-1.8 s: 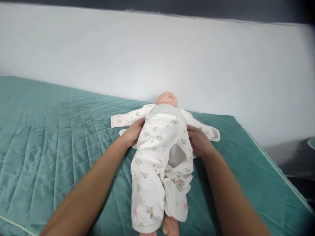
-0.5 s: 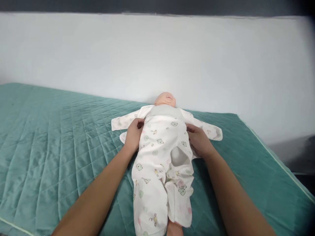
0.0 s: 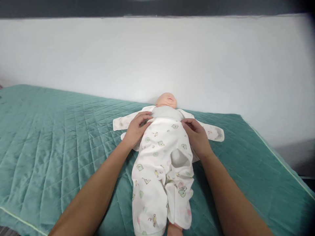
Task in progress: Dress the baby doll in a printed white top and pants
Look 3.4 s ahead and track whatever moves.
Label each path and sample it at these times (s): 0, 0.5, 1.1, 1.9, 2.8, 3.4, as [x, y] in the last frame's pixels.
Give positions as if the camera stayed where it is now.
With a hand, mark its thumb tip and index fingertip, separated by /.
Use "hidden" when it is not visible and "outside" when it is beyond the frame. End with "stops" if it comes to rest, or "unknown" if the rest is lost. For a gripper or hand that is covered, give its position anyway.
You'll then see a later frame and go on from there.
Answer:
printed white pants: [162, 169] [162, 169] [162, 171] [162, 171] [162, 164] [162, 162]
left hand: [152, 122]/[153, 120] [155, 120]/[153, 123] [156, 123]/[154, 123] [154, 122]/[153, 124] [154, 113]/[155, 113] [152, 108]/[150, 110]
right hand: [182, 123]/[181, 123] [181, 122]/[180, 126] [180, 127]/[182, 126] [179, 130]/[181, 132] [177, 113]/[177, 117] [170, 109]/[173, 113]

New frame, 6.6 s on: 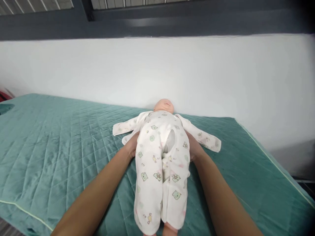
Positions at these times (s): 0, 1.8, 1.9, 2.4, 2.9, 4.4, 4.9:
baby doll: [163, 136] [163, 138] [163, 139] [160, 148] stops
printed white pants: [162, 165] [162, 157] [161, 157] [161, 161] [159, 166] stops
right hand: [174, 133]/[173, 130] [176, 131]/[174, 127] [178, 132]/[176, 126] [181, 210]/[181, 189] [184, 231]/[172, 223] unknown

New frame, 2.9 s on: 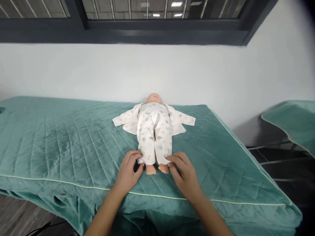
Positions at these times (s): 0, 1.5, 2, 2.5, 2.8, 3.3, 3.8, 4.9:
left hand: [142, 162]/[144, 157] [134, 164]/[136, 162] [135, 163]/[136, 162] [140, 169]/[140, 162] [138, 166]/[137, 169] [137, 170]/[139, 174] [139, 174]/[139, 171] [152, 173]/[156, 167]

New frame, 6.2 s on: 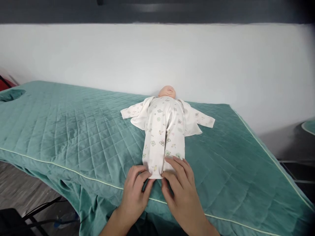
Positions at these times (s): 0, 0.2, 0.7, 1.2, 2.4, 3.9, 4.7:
printed white pants: [164, 136] [165, 138] [165, 138] [169, 135] [164, 145] stops
printed white top: [185, 113] [185, 113] [185, 113] [185, 113] [184, 114] [169, 115] [166, 115]
left hand: [150, 179]/[151, 175] [142, 170]/[143, 163] [154, 135]/[158, 128] [159, 133]/[159, 128] [140, 125]/[139, 124] [149, 126]/[145, 137] [145, 119]/[143, 130]
right hand: [168, 178]/[163, 176] [186, 161]/[182, 151] [178, 138]/[175, 134] [177, 136]/[174, 132] [185, 136]/[183, 141] [194, 120]/[189, 115] [184, 112]/[187, 115]

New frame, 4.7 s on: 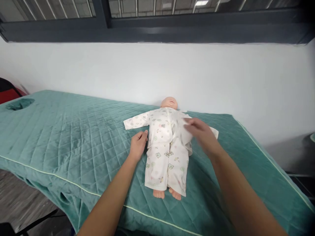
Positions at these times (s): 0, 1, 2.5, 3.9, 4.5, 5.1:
printed white top: [168, 127] [168, 134] stops
left hand: [147, 130]/[145, 141] [166, 109]/[167, 111] [168, 107]/[169, 108] [168, 110]/[167, 106] [167, 112]/[169, 108] [168, 110]/[169, 113]
right hand: [187, 126]/[190, 128] [168, 111]/[172, 113] [173, 109]/[171, 109] [169, 112]/[169, 110] [172, 109]/[171, 112] [171, 107]/[170, 113]

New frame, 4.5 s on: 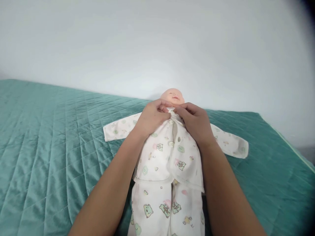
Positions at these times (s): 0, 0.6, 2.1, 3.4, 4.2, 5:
left hand: [170, 115]/[173, 107] [172, 111]/[173, 116] [170, 122]/[172, 122] [170, 124]/[172, 125] [171, 123]/[173, 125] [174, 123]/[172, 130]
right hand: [178, 109]/[176, 114] [177, 106]/[174, 116] [173, 132]/[178, 124] [181, 128]/[178, 126] [179, 130]/[179, 125] [179, 130]/[175, 123]

